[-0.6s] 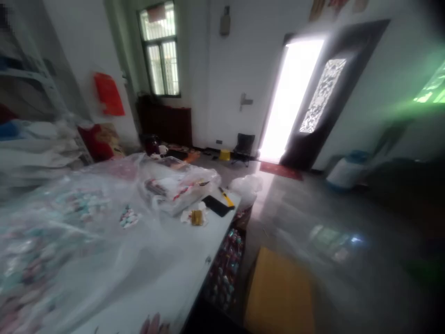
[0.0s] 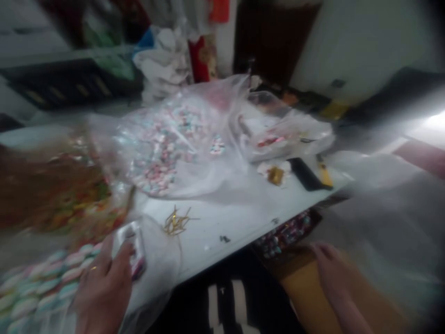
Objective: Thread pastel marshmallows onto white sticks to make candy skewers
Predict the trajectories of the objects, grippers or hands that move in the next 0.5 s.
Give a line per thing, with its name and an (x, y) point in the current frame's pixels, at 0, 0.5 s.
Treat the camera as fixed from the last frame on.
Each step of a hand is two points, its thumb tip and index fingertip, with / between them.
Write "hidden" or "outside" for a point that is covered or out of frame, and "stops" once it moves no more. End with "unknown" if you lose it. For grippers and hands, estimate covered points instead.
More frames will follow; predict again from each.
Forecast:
right hand: (312, 247)/(310, 248) (204, 247)/(195, 251)

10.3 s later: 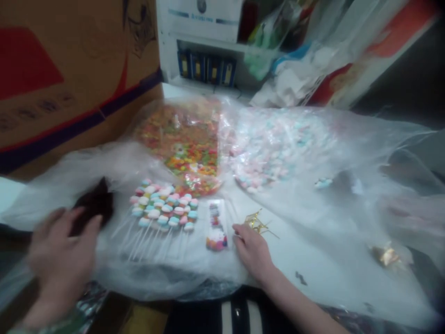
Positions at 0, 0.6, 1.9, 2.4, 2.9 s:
clear candy wrapper with colorful print: hidden hidden (179, 284) (147, 295) (123, 321)
left hand: (106, 226)/(96, 214) (216, 221)/(210, 228) (166, 266)/(173, 262) (148, 293)/(147, 275) (121, 317)/(119, 303)
right hand: (237, 236)/(229, 230) (251, 246)/(243, 238) (183, 266)/(185, 262) (218, 225)/(214, 224) (139, 246)/(144, 249)

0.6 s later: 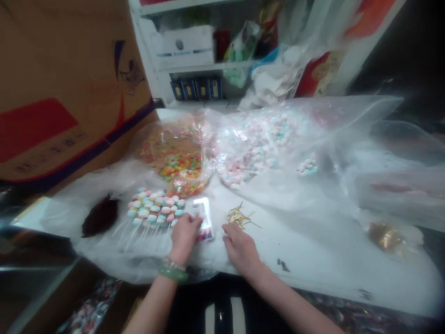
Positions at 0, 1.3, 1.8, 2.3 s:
clear candy wrapper with colorful print: hidden (157, 267) (135, 280) (116, 299)
left hand: (199, 218)/(194, 224) (148, 254)/(155, 252) (135, 277)/(136, 264) (114, 296)/(113, 285)
right hand: (227, 237)/(220, 231) (157, 250)/(161, 249) (196, 220)/(195, 220) (128, 239)/(130, 240)

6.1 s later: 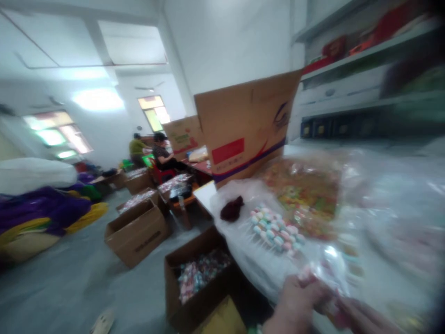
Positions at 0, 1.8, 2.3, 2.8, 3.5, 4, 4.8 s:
clear candy wrapper with colorful print: (328, 276) hidden hidden (412, 318) (333, 260) (349, 263) (293, 244)
pastel marshmallow skewer: (352, 262) hidden hidden outside (414, 288) (399, 269) (352, 278)

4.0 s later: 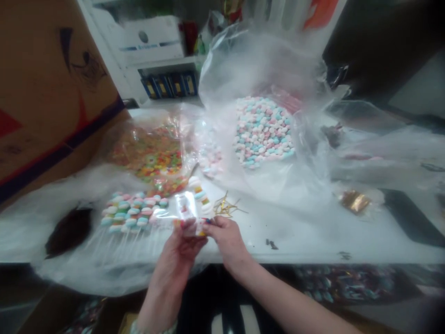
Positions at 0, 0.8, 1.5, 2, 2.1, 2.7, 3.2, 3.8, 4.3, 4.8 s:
clear candy wrapper with colorful print: (179, 219) (150, 230) (147, 227) (143, 230) (144, 230) (150, 232) (156, 236) (157, 236) stops
pastel marshmallow skewer: (203, 199) (189, 225) (184, 232) (185, 237) (185, 237) (183, 242) (180, 244) (177, 246) (179, 246) (182, 244)
left hand: (185, 225)/(194, 223) (145, 232)/(149, 228) (148, 224)/(146, 221) (153, 223)/(153, 224) (154, 224)/(154, 225) (158, 228)/(154, 227) (166, 233)/(166, 229) (162, 229)/(168, 223) (163, 225)/(174, 224) (158, 230)/(176, 228)
right hand: (203, 227)/(209, 233) (207, 237)/(201, 232) (212, 241)/(201, 238) (207, 246)/(200, 248) (207, 247)/(201, 250) (205, 252)/(201, 259) (196, 258)/(196, 265) (195, 257)/(196, 263) (196, 260)/(196, 266) (204, 253)/(197, 256)

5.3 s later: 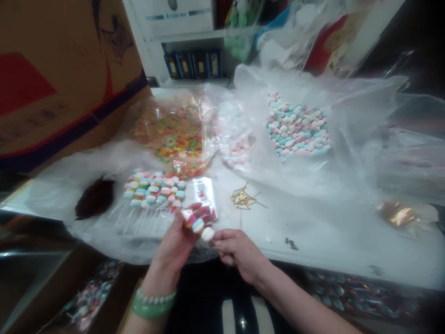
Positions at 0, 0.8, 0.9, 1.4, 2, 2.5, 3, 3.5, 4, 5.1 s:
clear candy wrapper with colorful print: (183, 213) (184, 212) (185, 212) (184, 215) (187, 213) (185, 215) (184, 214) (186, 215) (197, 214) (184, 215)
pastel marshmallow skewer: (200, 226) (202, 225) (203, 225) (203, 225) (202, 223) (203, 223) (201, 226) (202, 227) (210, 225) (200, 224)
left hand: (184, 208)/(198, 206) (192, 210)/(187, 214) (193, 212)/(189, 217) (190, 209)/(189, 208) (194, 209)/(194, 211) (192, 211)/(189, 214) (189, 207)/(189, 211) (196, 213)/(192, 212) (211, 216)/(207, 217) (189, 209)/(188, 211)
right hand: (216, 247)/(212, 246) (223, 238)/(216, 244) (222, 238)/(216, 241) (222, 238)/(219, 235) (222, 237)/(213, 240) (227, 235)/(221, 243) (218, 241)/(214, 241) (215, 240)/(212, 229) (219, 231)/(219, 233) (218, 238)/(220, 238)

